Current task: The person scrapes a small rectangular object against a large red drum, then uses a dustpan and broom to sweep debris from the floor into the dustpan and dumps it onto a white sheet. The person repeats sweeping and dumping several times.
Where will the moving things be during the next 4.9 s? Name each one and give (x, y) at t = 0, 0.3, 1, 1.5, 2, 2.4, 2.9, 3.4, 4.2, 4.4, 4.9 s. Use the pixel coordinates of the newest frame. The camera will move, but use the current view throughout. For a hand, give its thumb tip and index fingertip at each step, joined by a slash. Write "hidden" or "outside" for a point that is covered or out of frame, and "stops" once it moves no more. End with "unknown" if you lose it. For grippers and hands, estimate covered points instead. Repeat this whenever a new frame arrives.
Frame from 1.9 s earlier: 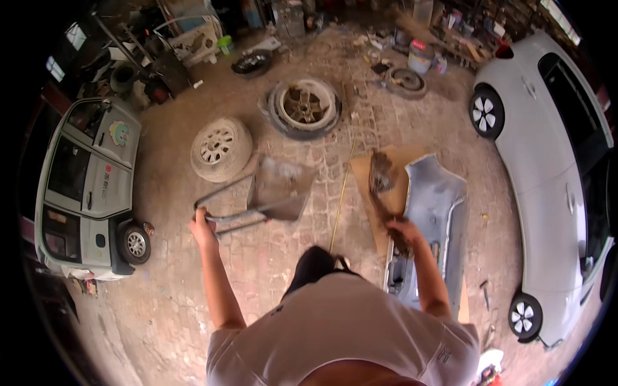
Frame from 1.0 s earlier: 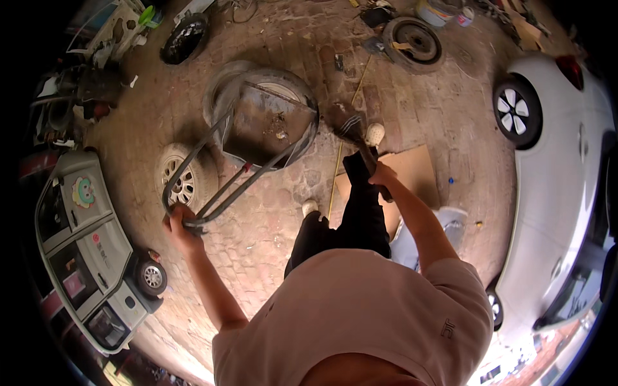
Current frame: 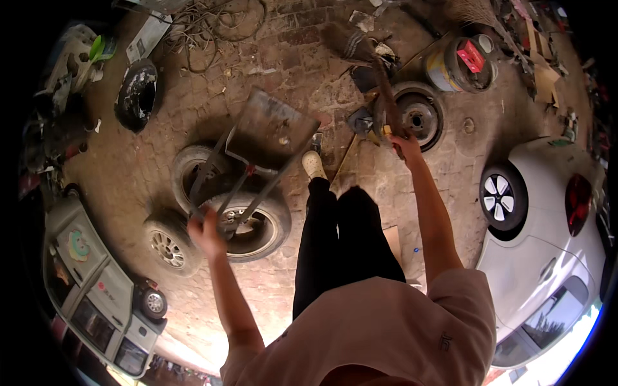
long-handled metal dustpan: (270, 133) (293, 52) (321, 13) (314, 13) (321, 19) (322, 20) (316, 16) stops
straw broom: (380, 77) (414, 67) (369, 74) (336, 48) (368, 95) (318, 65) (376, 91) (348, 67) (347, 84) (313, 61) (366, 93)
small yellow rectangular piece: (342, 44) (342, 44) (342, 44) (324, 8) outside stops
black square sheet: (367, 77) (367, 77) (367, 77) (367, 77) (367, 77) (328, 41) (334, 16) stops
left hand: (205, 211)/(209, 214) (257, 74)/(252, 82) (303, 19)/(293, 24) (298, 11)/(287, 15) stops
right hand: (392, 136)/(395, 130) (407, 116)/(407, 115) (336, 120)/(354, 117) (281, 107)/(301, 106) (310, 139)/(328, 139) (255, 110)/(278, 110) (333, 120)/(354, 120) (305, 113)/(324, 112) (286, 118)/(303, 124) (267, 107)/(287, 106) (317, 138)/(336, 138)

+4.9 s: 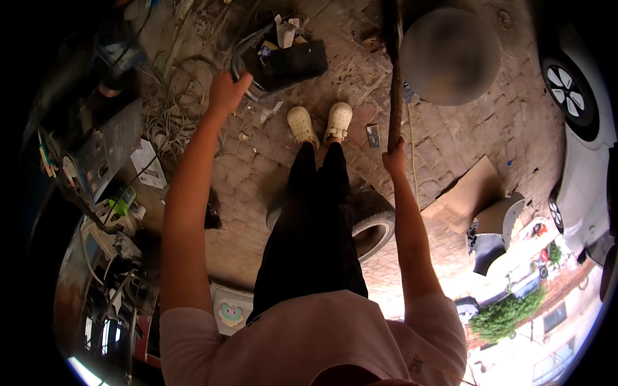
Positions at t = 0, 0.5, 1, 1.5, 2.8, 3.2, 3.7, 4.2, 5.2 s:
long-handled metal dustpan: (272, 62) (272, 86) (275, 71) (274, 74) (235, 71) (208, 72) (217, 26) outside outside
straw broom: (395, 68) (314, 119) (348, 129) (384, 211) (346, 93) (346, 28) outside outside outside
small yellow rectangular piece: (269, 45) (266, 59) (262, 72) (264, 86) (193, 92) (156, 92) (163, 25) outside outside
black square sheet: (299, 60) (290, 73) (281, 85) (274, 97) (224, 91) (194, 91) (200, 28) outside outside
crumpled brown wrapper: (373, 42) (337, 53) (303, 66) (300, 82) (261, 65) (230, 60) (234, 8) outside outside
left hand: (250, 74)/(239, 89) (255, 67)/(227, 63) (246, 67)/(235, 81) (234, 63)/(223, 73) (209, 80)/(203, 96) (193, 94)/(193, 107) (188, 52)/(187, 71) (172, 14)/(174, 29) (193, 10)/(198, 27)
right hand: (383, 156)/(399, 140) (326, 185)/(338, 159) (344, 218)/(361, 194) (335, 262)/(350, 255) (334, 198)/(351, 177) (332, 131)/(349, 117) (376, 22)/(387, 3) outside (407, 86)/(416, 68)

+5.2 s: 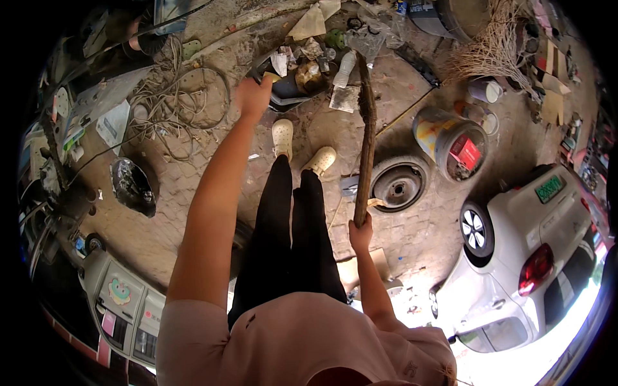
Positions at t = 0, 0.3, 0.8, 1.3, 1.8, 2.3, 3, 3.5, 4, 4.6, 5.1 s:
long-handled metal dustpan: (288, 79) (284, 75) (280, 73) (281, 72) (281, 67) (281, 65) (298, 46) (301, 42) (296, 42) (290, 34) (273, 41)
straw broom: (368, 130) (382, 123) (394, 106) (343, 128) (326, 83) (347, 102) (401, 5) outside (334, 58) outside outside
small yellow rectangular piece: (271, 76) (266, 75) (258, 73) (261, 72) (262, 71) (260, 72) (279, 48) (284, 42) (283, 44) (274, 38) (263, 44)
black square sheet: (287, 87) hidden hidden hidden hidden hidden hidden (305, 49) (304, 53) hidden hidden
crumpled brown wrapper: (309, 77) (304, 74) (300, 72) (300, 70) (301, 66) (299, 67) (314, 37) (320, 34) hidden hidden hidden
white plastic bottle: (345, 69) (345, 69) (333, 119) (370, 113) stops
stained square paper: (344, 98) (344, 98) (344, 98) (344, 98) (344, 98) (352, 70) (350, 44) (350, 44) hidden hidden hidden
clear plastic bag: (369, 41) (369, 41) (369, 41) (369, 41) (369, 41) (369, 41) (369, 41) (369, 41) (365, 29) (345, 84) (345, 84)
left hand: (268, 75)/(258, 88) (278, 78)/(266, 94) (279, 79)/(269, 97) (285, 82)/(274, 99) (283, 84)/(274, 98) (284, 88)/(275, 101) (283, 54)/(277, 69) (286, 59)/(283, 67) (291, 55)/(287, 67) (298, 55)/(294, 66) (302, 52)/(298, 64)
right hand: (352, 219)/(364, 209) (357, 219)/(369, 210) (365, 201)/(375, 195) (307, 200)/(314, 198) (300, 136)/(306, 135) (323, 179)/(332, 172) (377, 75)/(395, 65) (373, 43)/(384, 34) (365, 153)/(372, 128) outside (378, 67)/(382, 45)

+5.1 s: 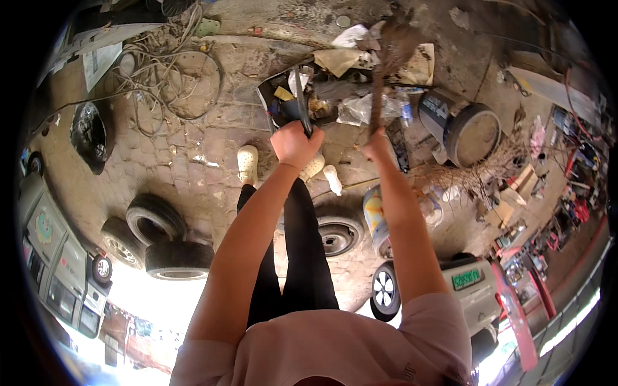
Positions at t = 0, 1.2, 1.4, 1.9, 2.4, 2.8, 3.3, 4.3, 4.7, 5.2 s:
long-handled metal dustpan: (295, 96) (311, 108) (311, 109) (309, 115) (310, 113) (306, 110) (308, 111) (309, 111) (312, 120) (305, 127)
straw broom: (384, 72) (428, 111) (417, 107) (331, 110) (365, 137) (410, 91) (352, 85) (399, 130) (338, 109) (313, 120)
small yellow rectangular piece: (283, 94) (302, 98) (305, 99) hidden hidden hidden hidden hidden hidden hidden
printed tan paper sheet: (417, 64) (417, 64) (417, 64) (393, 106) (393, 110) (371, 88) (375, 91) (369, 97) (349, 113) (325, 121)
left hand: (314, 127)/(304, 134) (305, 123)/(295, 130) (301, 126)/(295, 131) (299, 122)/(291, 129) (302, 121)/(292, 129) (303, 123)/(291, 130) (302, 124)/(292, 132) (300, 119)/(287, 125) (297, 119)/(287, 126) (271, 138)/(263, 144)
right hand: (366, 147)/(382, 128) (381, 160)/(394, 162) (370, 147)/(381, 147) (329, 175)/(339, 164) (358, 223)/(365, 217) (386, 140)/(406, 125) (353, 158)/(358, 130) (386, 208)/(404, 183) (330, 163)/(343, 138) (301, 187)/(313, 157)

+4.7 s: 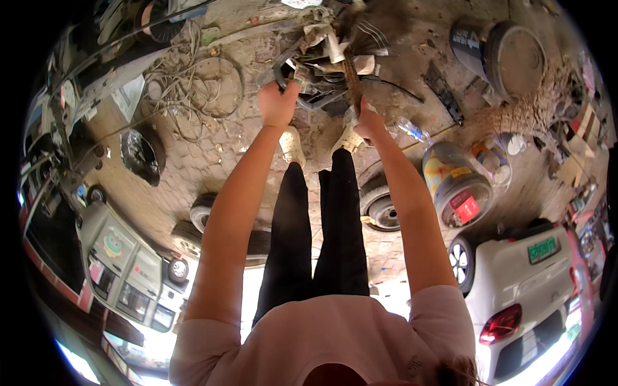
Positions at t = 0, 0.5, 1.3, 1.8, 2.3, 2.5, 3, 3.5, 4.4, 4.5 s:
long-handled metal dustpan: (311, 79) (301, 88) (261, 200) (311, 295) (343, 326) (335, 332) (304, 337) (283, 341) (306, 346) (307, 346)
straw broom: (355, 66) (324, 82) (284, 188) (321, 282) (340, 319) (330, 325) (299, 331) (278, 335) (302, 345) (303, 346)
printed tan paper sheet: (359, 64) (331, 78) (291, 137) (338, 255) (349, 323) (339, 335) hidden hidden hidden hidden
black wiper blade: (396, 88) (396, 88) (328, 211) (318, 269) (315, 296) (304, 307) (276, 320) (285, 327) (294, 334) (295, 334)
left hand: (293, 83)/(288, 93) (268, 108)/(263, 116) (163, 200)/(162, 193) (272, 315)/(268, 309) (364, 332)/(362, 331) (358, 333)/(357, 332) (318, 338)/(319, 337) (294, 343)/(295, 341) (312, 348)/(313, 346) (314, 348)/(314, 346)
right hand: (364, 124)/(371, 95) (330, 154)/(339, 120) (241, 242)/(269, 218) (260, 290)/(287, 278) (317, 325)/(320, 314) (317, 328)/(314, 319) (293, 332)/(290, 326) (275, 336)/(273, 331) (297, 346)/(296, 343) (298, 346)/(298, 343)

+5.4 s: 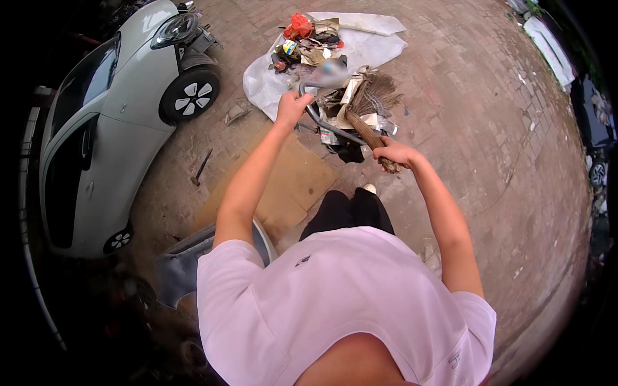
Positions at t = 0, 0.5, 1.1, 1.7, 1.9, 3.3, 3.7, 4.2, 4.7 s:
long-handled metal dustpan: (343, 124) (281, 58) (299, 49) (287, 49) (296, 42) (339, 158) (356, 268) (355, 329) (312, 360)
straw broom: (365, 118) (314, 62) (360, 60) (358, 55) (359, 56) (351, 73) (316, 177) (301, 310) (251, 344)
left hand: (309, 96)/(305, 107) (288, 27)/(282, 32) (355, 60)/(350, 58) (341, 54)/(333, 54) (328, 36)/(317, 42) (349, 169)/(355, 171) (370, 272)/(376, 266) (388, 345)/(390, 339) (329, 374)/(332, 369)
right hand: (374, 155)/(373, 145) (326, 80)/(327, 78) (368, 68)/(367, 69) (376, 66)/(373, 65) (377, 68)/(374, 65) (360, 71)/(358, 74) (327, 165)/(326, 166) (301, 297)/(303, 297) (253, 336)/(254, 335)

